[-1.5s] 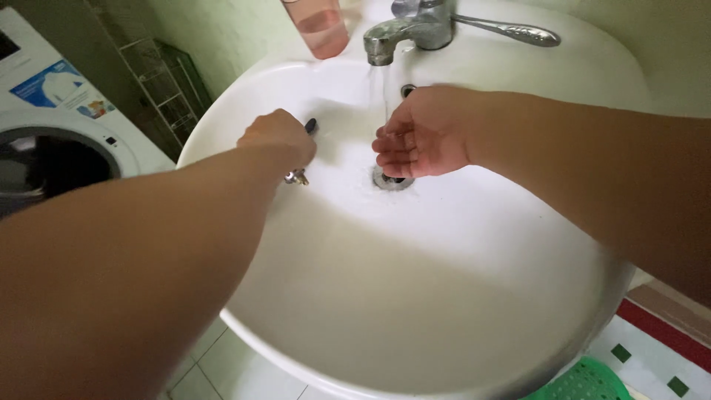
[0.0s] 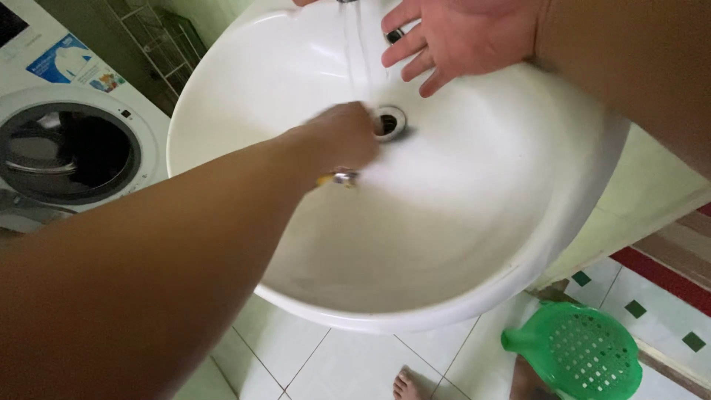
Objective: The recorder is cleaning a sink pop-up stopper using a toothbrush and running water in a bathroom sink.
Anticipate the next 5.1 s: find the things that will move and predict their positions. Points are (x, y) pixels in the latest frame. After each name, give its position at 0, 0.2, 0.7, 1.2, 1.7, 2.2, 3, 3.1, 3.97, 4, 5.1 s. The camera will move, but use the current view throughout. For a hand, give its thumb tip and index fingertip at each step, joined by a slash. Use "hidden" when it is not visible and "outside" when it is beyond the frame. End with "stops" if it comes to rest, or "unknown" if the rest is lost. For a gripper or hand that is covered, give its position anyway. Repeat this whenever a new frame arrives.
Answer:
yellow and black toothbrush: (339, 170) (337, 190) (171, 157) (264, 153) (349, 174) (356, 167) (413, 90) (416, 97) (412, 81) (411, 79) (401, 76)
metal pop-up sink stopper: (344, 178) (334, 198) (158, 166) (258, 168) (338, 189) (367, 170) (361, 118) (357, 140) (378, 151) (377, 150) (377, 138)
left hand: (386, 165)/(366, 163) (348, 194)/(343, 192) (319, 221)/(297, 225) (309, 175)/(285, 176) (362, 156)/(331, 165) (388, 146)/(378, 146) (353, 83)/(361, 103) (350, 109)/(355, 126) (376, 123)/(370, 132) (376, 123)/(371, 131) (372, 112)/(371, 122)
right hand: outside/(390, 28) (381, 14)/(385, 38) (381, 58)/(394, 59) (403, 86)/(392, 100) (392, 80)/(385, 96) (383, 53)/(382, 69) (426, 85)/(430, 98) (435, 87)/(445, 100) (422, 74)/(431, 52) (420, 71)/(427, 53) (396, 60)/(402, 53)

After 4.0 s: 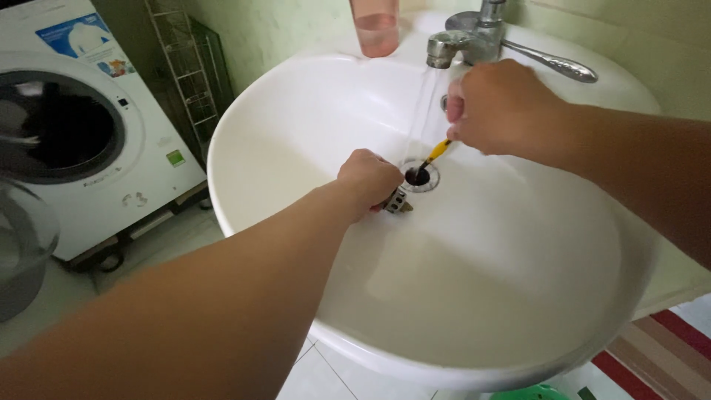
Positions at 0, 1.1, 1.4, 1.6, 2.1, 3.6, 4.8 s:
yellow and black toothbrush: (442, 147) (433, 142) (430, 151) (432, 152) (430, 160) (437, 151) (449, 166)
metal pop-up sink stopper: (394, 201) (397, 190) (400, 184) (401, 182) (399, 176) (388, 195) hidden
left hand: (399, 176)/(392, 182) (397, 166)/(394, 174) (400, 161)/(398, 168) (398, 159)/(394, 167) (393, 153)/(395, 165) (399, 185)/(389, 185) (392, 229)/(384, 214)
right hand: (453, 142)/(460, 129) (432, 128)/(437, 124) (424, 141)/(431, 137) (426, 140)/(434, 136) (424, 154)/(433, 148) (432, 135)/(442, 129) (442, 155)/(449, 146)

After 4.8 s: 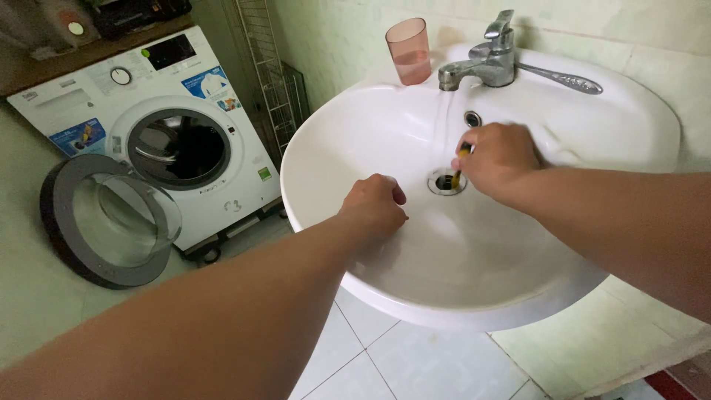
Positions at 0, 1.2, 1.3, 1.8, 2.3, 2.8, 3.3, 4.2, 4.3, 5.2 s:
yellow and black toothbrush: (459, 167) (443, 168) (441, 166) (441, 157) (437, 149) (440, 132) (437, 131) (443, 141) (443, 153) (449, 154)
metal pop-up sink stopper: hidden (416, 151) (417, 149) (418, 151) (430, 152) (429, 160) (427, 146) (433, 159) stops
left hand: (403, 217)/(399, 206) (412, 152)/(415, 141) (417, 152)/(418, 142) (405, 135)/(415, 139) (434, 133)/(433, 145) (430, 146)/(426, 155) (423, 133)/(422, 142) (441, 134)/(449, 147) (431, 135)/(444, 153) (448, 138)/(450, 145)
right hand: (451, 157)/(460, 150) (440, 156)/(449, 155) (441, 156)/(448, 155) (440, 147)/(444, 144) (439, 134)/(443, 132) (450, 115)/(454, 117) (447, 112)/(453, 112) (453, 126)/(457, 123) (454, 136)/(456, 134) (457, 142)/(462, 142)

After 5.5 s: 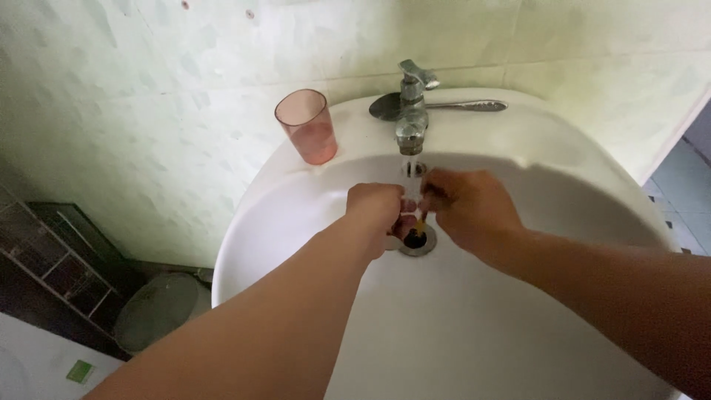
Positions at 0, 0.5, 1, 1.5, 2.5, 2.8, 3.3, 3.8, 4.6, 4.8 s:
yellow and black toothbrush: (423, 216) (419, 215) (421, 215) (422, 212) (426, 215) (430, 214) (428, 224) (425, 231) (425, 221) (429, 234)
metal pop-up sink stopper: (397, 230) (377, 241) (374, 242) (371, 248) hidden hidden hidden hidden hidden hidden
left hand: (402, 189)/(410, 202) (406, 204)/(405, 220) (407, 210)/(403, 222) (405, 215)/(395, 232) (403, 233)/(403, 220) (396, 227)/(409, 213) (396, 226)/(409, 211) (406, 240)/(407, 218) (427, 227)/(407, 239) (436, 228)/(418, 234)
right hand: (426, 194)/(426, 190) (424, 197)/(424, 193) (426, 192)/(423, 189) (423, 195)/(421, 191) (424, 197)/(423, 200) (428, 194)/(433, 197) (428, 203)/(430, 199) (425, 209)/(421, 207) (433, 202)/(426, 197) (436, 217)/(431, 217)

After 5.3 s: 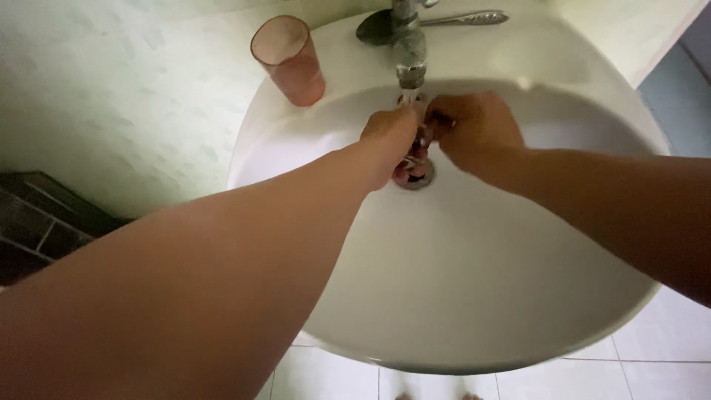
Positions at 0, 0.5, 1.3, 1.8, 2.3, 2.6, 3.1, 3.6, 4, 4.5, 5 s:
yellow and black toothbrush: (428, 138) (424, 137) (424, 143) (427, 146) (425, 107) (423, 114) (427, 122) (451, 166) (451, 156) (472, 171) (480, 155)
metal pop-up sink stopper: (411, 156) (404, 153) (408, 157) (405, 165) (401, 176) (399, 187) (394, 181) (401, 169) (412, 169) (408, 153) (411, 172)
left hand: (415, 115)/(420, 137) (399, 107)/(412, 130) (416, 118)/(421, 134) (417, 127)/(419, 137) (406, 120)/(407, 142) (410, 141)/(411, 161) (396, 141)/(398, 149) (407, 130)/(418, 136) (411, 116)/(420, 133) (419, 165)/(402, 144) (416, 151)/(394, 138)
right hand: (434, 120)/(430, 119) (430, 113)/(428, 112) (430, 118)/(424, 118) (436, 120)/(435, 116) (436, 80)/(446, 80) (434, 76)/(441, 70) outside/(444, 36) (441, 15)/(424, 23) (455, 165)/(458, 169) (478, 182)/(482, 190) (488, 168)/(485, 180)

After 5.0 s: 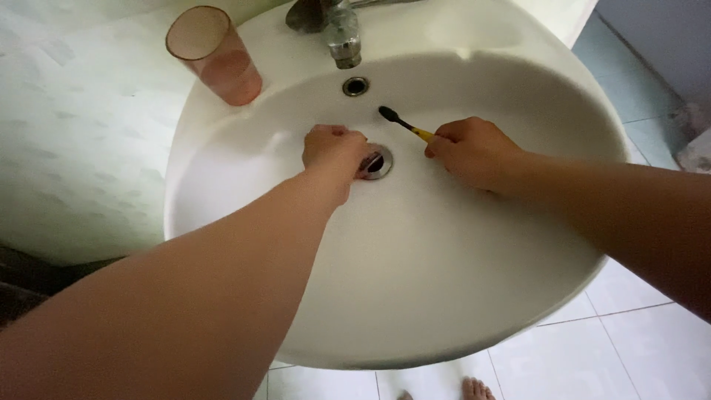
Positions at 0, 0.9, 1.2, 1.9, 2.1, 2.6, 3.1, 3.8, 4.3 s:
metal pop-up sink stopper: (364, 162) hidden hidden (376, 157) (380, 160) (373, 156) (377, 161) (380, 159) (374, 156)
left hand: (365, 141)/(343, 132) (387, 153)/(377, 122) (383, 152)/(367, 128) (384, 160)/(372, 155) (381, 165)/(371, 162) (360, 134)/(340, 157) (376, 169)/(353, 173) (381, 163)/(357, 160) (385, 157)/(363, 159)

